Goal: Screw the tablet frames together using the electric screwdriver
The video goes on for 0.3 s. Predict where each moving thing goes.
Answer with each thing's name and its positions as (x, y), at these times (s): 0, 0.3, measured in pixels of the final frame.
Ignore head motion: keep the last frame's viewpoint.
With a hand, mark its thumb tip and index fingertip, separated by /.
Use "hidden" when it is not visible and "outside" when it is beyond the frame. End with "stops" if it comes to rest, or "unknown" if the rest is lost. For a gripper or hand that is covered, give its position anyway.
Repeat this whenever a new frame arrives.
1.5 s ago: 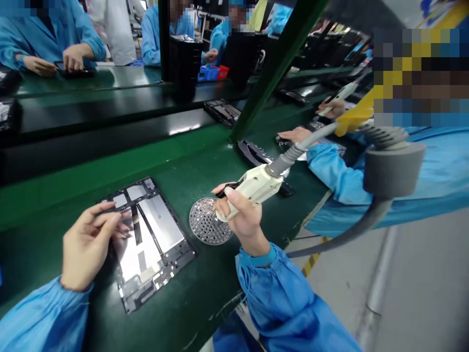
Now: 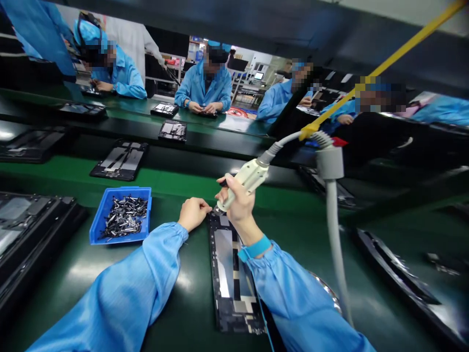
cream electric screwdriver: (245, 181) (235, 181)

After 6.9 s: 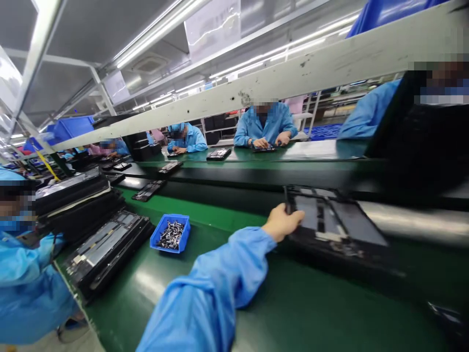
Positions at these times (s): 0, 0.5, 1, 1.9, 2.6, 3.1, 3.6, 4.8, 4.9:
cream electric screwdriver: hidden hidden hidden outside hidden hidden outside (242, 227) (238, 223)
black tablet frame: (336, 225) (257, 327) (250, 328) stops
small thin black part: hidden hidden hidden hidden (285, 345) (246, 259) (234, 239) (243, 254) (243, 253)
left hand: (294, 218)/(289, 213) (222, 307)/(217, 284) (182, 232)/(179, 232) unknown

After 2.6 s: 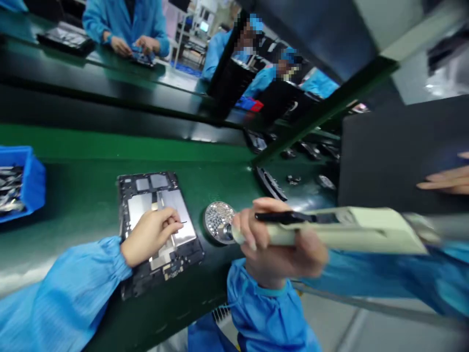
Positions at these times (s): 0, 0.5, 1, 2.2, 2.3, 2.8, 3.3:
cream electric screwdriver: (341, 230) (282, 204) (271, 200) (152, 134) (143, 132) (135, 135) (129, 134)
small thin black part: (182, 222) (148, 180) (129, 167) (139, 180) (139, 179) (136, 179) (133, 179)
left hand: (182, 223)/(179, 228) (149, 181)/(142, 185) (127, 166)/(121, 170) (135, 179)/(130, 183) (135, 178)/(130, 182) (133, 178)/(133, 182) (130, 180)/(133, 181)
right hand: (306, 232)/(259, 217) (262, 196)/(245, 199) (251, 193)/(240, 199) (125, 129)/(127, 147) (118, 126)/(121, 143) (111, 127)/(115, 141) (103, 131)/(111, 147)

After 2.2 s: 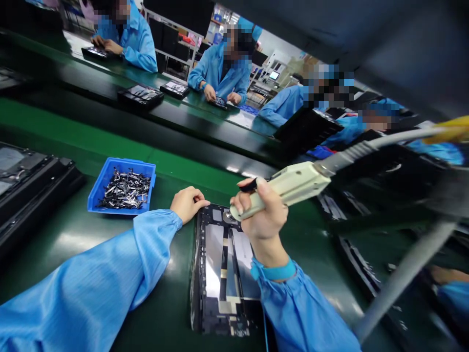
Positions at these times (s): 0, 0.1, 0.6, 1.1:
cream electric screwdriver: (284, 189) (270, 182) (246, 176) (239, 173)
right hand: (260, 179)/(242, 187) (250, 172)/(235, 181) (229, 166)/(220, 174) (220, 167)/(214, 177)

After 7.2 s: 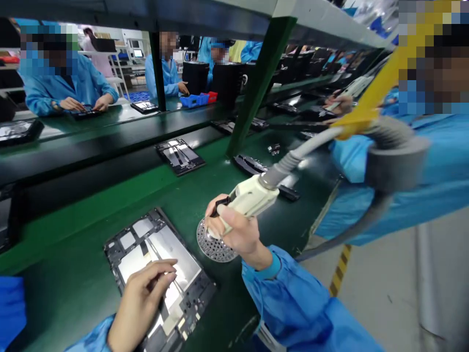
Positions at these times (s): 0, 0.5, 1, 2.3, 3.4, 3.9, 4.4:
cream electric screwdriver: (245, 200) (226, 198) hidden (83, 215) (92, 221) (95, 223) (107, 211)
small thin black part: (178, 268) (129, 251) (113, 245) (123, 241) hidden hidden hidden
left hand: (177, 270)/(178, 276) (126, 252)/(122, 253) (106, 245)/(103, 246) (116, 246)/(123, 243) (114, 246)/(119, 244) (115, 241)/(116, 239) (109, 247)/(112, 242)
right hand: (214, 213)/(207, 220) (204, 202)/(203, 209) unknown

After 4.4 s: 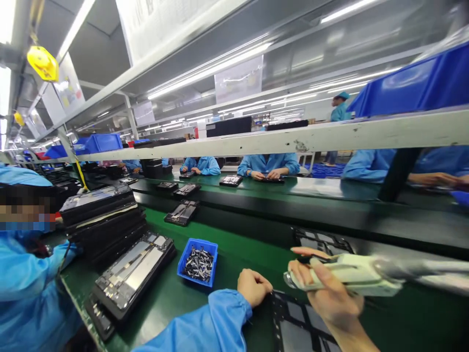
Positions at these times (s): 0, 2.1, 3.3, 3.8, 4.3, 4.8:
cream electric screwdriver: (348, 275) hidden outside outside outside hidden
black tablet frame: hidden (314, 241) outside stops
left hand: (267, 286)/(270, 285) (294, 239)/(288, 237) (209, 255)/(206, 257) (208, 245)/(201, 243) (262, 287)/(257, 291) outside
right hand: (306, 260)/(294, 254) outside outside outside outside outside

